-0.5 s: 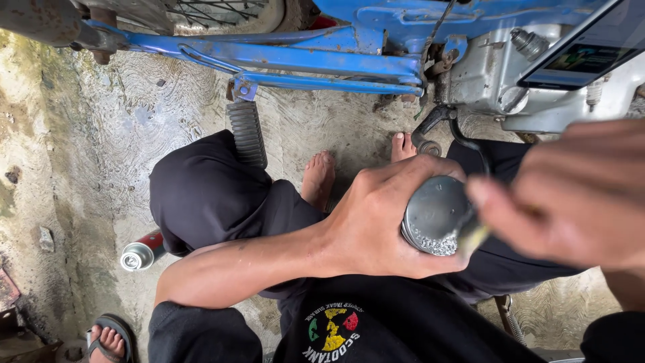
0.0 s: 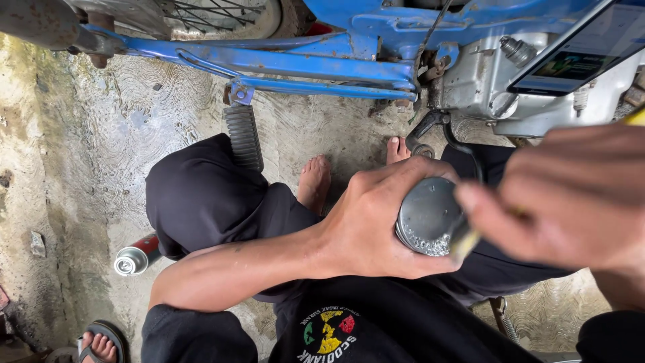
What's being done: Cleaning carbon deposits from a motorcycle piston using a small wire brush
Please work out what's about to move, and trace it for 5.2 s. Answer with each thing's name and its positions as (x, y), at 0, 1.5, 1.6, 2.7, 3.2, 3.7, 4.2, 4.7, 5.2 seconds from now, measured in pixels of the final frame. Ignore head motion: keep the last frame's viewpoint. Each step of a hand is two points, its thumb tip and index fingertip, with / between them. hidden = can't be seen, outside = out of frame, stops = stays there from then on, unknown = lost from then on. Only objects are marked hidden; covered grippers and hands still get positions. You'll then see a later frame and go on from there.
yellow-handled wire brush: (519, 210) (549, 193) (545, 189) (543, 199) (547, 202) (542, 199) (551, 192) (547, 191) (541, 200)
left hand: (464, 249)/(453, 182) (454, 252)/(447, 180) (469, 247)/(453, 183) (439, 237)/(446, 177) (438, 233)/(448, 177) (442, 233)/(449, 177) (449, 232)/(448, 176) (451, 241)/(449, 175) (429, 239)/(445, 177)
right hand: (459, 196)/(563, 219) (466, 194)/(540, 220) (473, 169)/(557, 203) (436, 224)/(510, 230) (434, 227)/(516, 236) (429, 222)/(506, 232) (434, 208)/(517, 228) (433, 207)/(508, 227) (428, 223)/(512, 236)

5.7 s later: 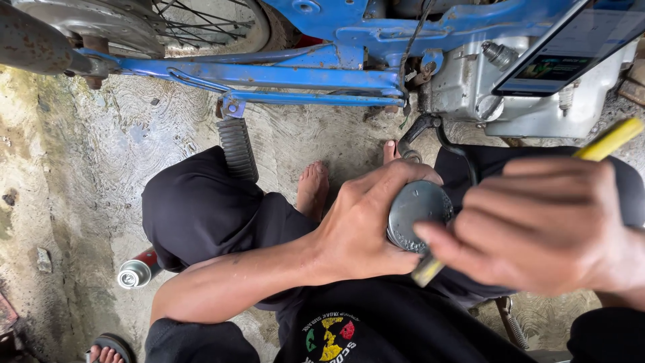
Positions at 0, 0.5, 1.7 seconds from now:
yellow-handled wire brush: (527, 202) (518, 200) (517, 188)
left hand: (420, 243)/(432, 181) (427, 238)/(433, 179) (443, 239)/(429, 173)
right hand: (415, 228)/(498, 242) (417, 222)/(503, 237) (441, 205)/(539, 227)

